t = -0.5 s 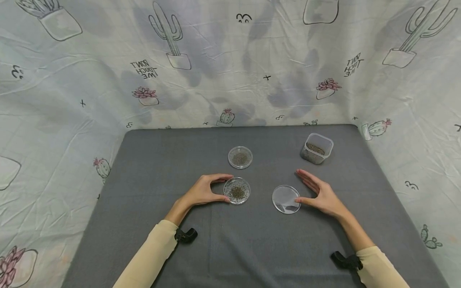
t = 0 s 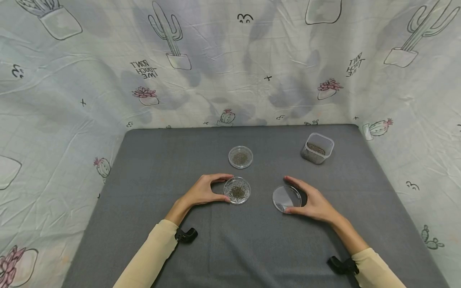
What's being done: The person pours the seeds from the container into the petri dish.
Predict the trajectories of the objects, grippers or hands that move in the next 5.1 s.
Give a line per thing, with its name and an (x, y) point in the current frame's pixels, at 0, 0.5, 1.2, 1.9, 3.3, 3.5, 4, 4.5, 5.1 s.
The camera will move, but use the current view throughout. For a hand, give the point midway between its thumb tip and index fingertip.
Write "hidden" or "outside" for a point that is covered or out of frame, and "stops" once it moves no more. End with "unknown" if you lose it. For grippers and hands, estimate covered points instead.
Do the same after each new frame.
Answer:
clear round petri dish lid: (287, 199) (287, 199) (290, 190) (279, 180) (260, 178) (251, 179) (239, 187) (234, 192) (231, 192)
right hand: (284, 195) (283, 200) (288, 190) (275, 181) (253, 177) (246, 179) (237, 186) (230, 192) (222, 196)

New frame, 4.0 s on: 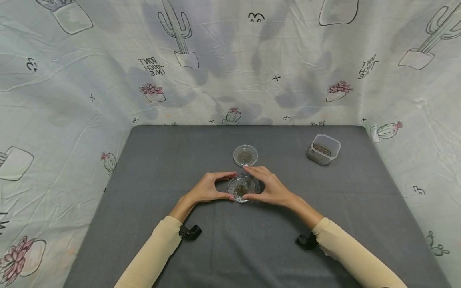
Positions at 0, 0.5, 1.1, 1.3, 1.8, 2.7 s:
clear round petri dish lid: (245, 185) (239, 190) stops
right hand: (243, 184) (235, 190) (227, 193) (227, 194) (237, 188) (243, 189)

